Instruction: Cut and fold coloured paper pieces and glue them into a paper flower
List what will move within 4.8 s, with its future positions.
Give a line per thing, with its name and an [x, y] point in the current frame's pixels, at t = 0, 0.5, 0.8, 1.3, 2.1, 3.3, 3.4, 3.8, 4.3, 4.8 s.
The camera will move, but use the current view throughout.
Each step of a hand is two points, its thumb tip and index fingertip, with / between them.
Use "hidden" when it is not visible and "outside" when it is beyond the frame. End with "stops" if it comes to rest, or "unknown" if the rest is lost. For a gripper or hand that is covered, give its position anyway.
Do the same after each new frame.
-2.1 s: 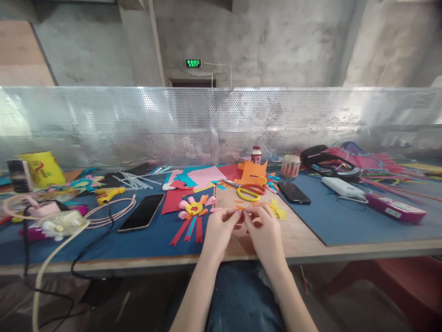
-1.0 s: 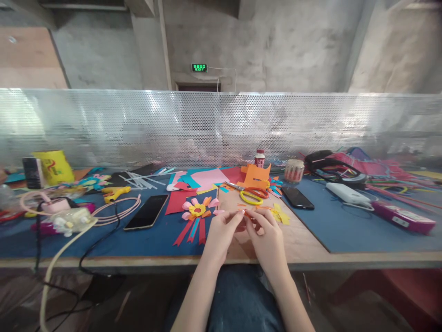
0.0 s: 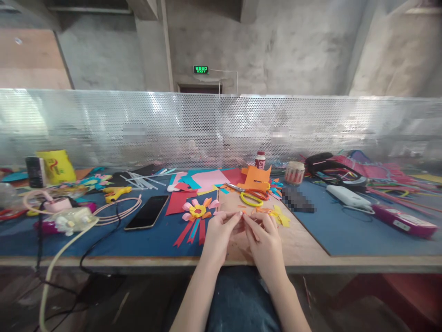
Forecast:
small orange paper piece: [242, 213] [243, 216] [242, 213] [243, 215] [250, 217] [251, 219] stops
left hand: [242, 212]/[244, 212] [243, 214]/[243, 214] [242, 213]/[242, 213] [244, 215]/[243, 213] [250, 222]/[252, 221] [254, 221]/[254, 229] [253, 221]/[254, 228] [254, 223]/[255, 230] stops
right hand: [249, 225]/[240, 215] [251, 223]/[245, 219] [250, 226]/[241, 217] [251, 224]/[243, 216] [260, 218]/[257, 219] [256, 219]/[251, 220] stops

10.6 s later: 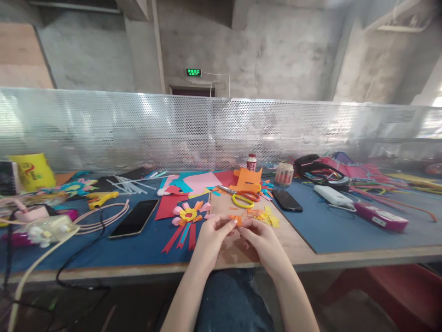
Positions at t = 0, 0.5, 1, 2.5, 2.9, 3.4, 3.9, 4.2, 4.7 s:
left hand: [237, 221]/[236, 220] [240, 224]/[241, 221] [239, 225]/[242, 220] [239, 224]/[230, 213] [240, 225]/[230, 213] [236, 222]/[231, 219] [237, 223]/[230, 216] [239, 224]/[230, 218] [235, 220]/[225, 212]

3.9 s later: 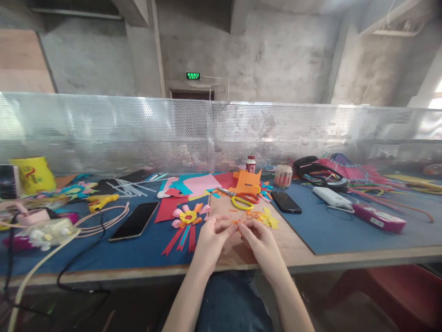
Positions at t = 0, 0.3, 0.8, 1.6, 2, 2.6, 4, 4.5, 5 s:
left hand: [237, 224]/[229, 218] [239, 226]/[230, 219] [234, 221]/[225, 214] [233, 221]/[240, 224] [234, 221]/[242, 225] [238, 228]/[245, 229] [239, 227]/[246, 224] [236, 225]/[241, 221] [234, 223]/[239, 220]
right hand: [241, 224]/[241, 231] [242, 225]/[239, 230] [240, 225]/[237, 232] [242, 235]/[235, 228] [243, 228]/[239, 229] [243, 228]/[242, 228] [249, 227]/[243, 229] [246, 228]/[240, 230] [246, 231]/[243, 226]

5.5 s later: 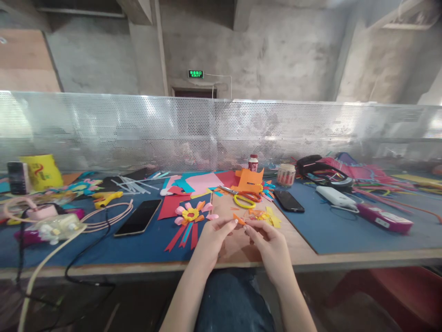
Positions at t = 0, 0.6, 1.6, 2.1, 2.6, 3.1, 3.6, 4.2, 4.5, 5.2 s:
left hand: [237, 221]/[242, 218] [241, 222]/[246, 222] [241, 223]/[245, 225] [245, 227]/[244, 230] [242, 227]/[241, 229] [239, 223]/[239, 225] [238, 223]/[239, 225] [239, 223]/[238, 224] [239, 224]/[238, 224] [243, 226]/[246, 229]
right hand: [248, 228]/[245, 225] [246, 229]/[242, 228] [249, 227]/[243, 234] [246, 230]/[244, 239] [244, 233]/[242, 239] [244, 229]/[241, 240] [243, 230]/[239, 241] [241, 231]/[239, 241] [239, 229]/[237, 239] [241, 233]/[241, 242]

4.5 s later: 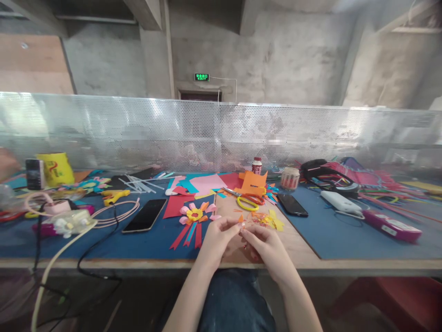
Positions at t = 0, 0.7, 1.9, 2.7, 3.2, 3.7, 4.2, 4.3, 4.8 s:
small orange paper piece: [241, 221] [243, 223] [245, 225] [241, 229] [243, 232] [243, 233] [244, 232] [244, 232] [246, 230]
left hand: [243, 225]/[242, 225] [246, 227]/[250, 230] [249, 230]/[251, 231] [237, 228]/[239, 235] [239, 230]/[239, 239] [240, 231]/[239, 240] [241, 231]/[243, 237] [241, 232]/[244, 237] [246, 230]/[250, 234]
right hand: [243, 229]/[240, 240] [245, 234]/[244, 242] [251, 221]/[247, 227] [257, 234]/[250, 231] [249, 241]/[246, 241] [249, 242]/[245, 241] [249, 239]/[244, 238] [249, 237]/[244, 237] [250, 232]/[247, 228]

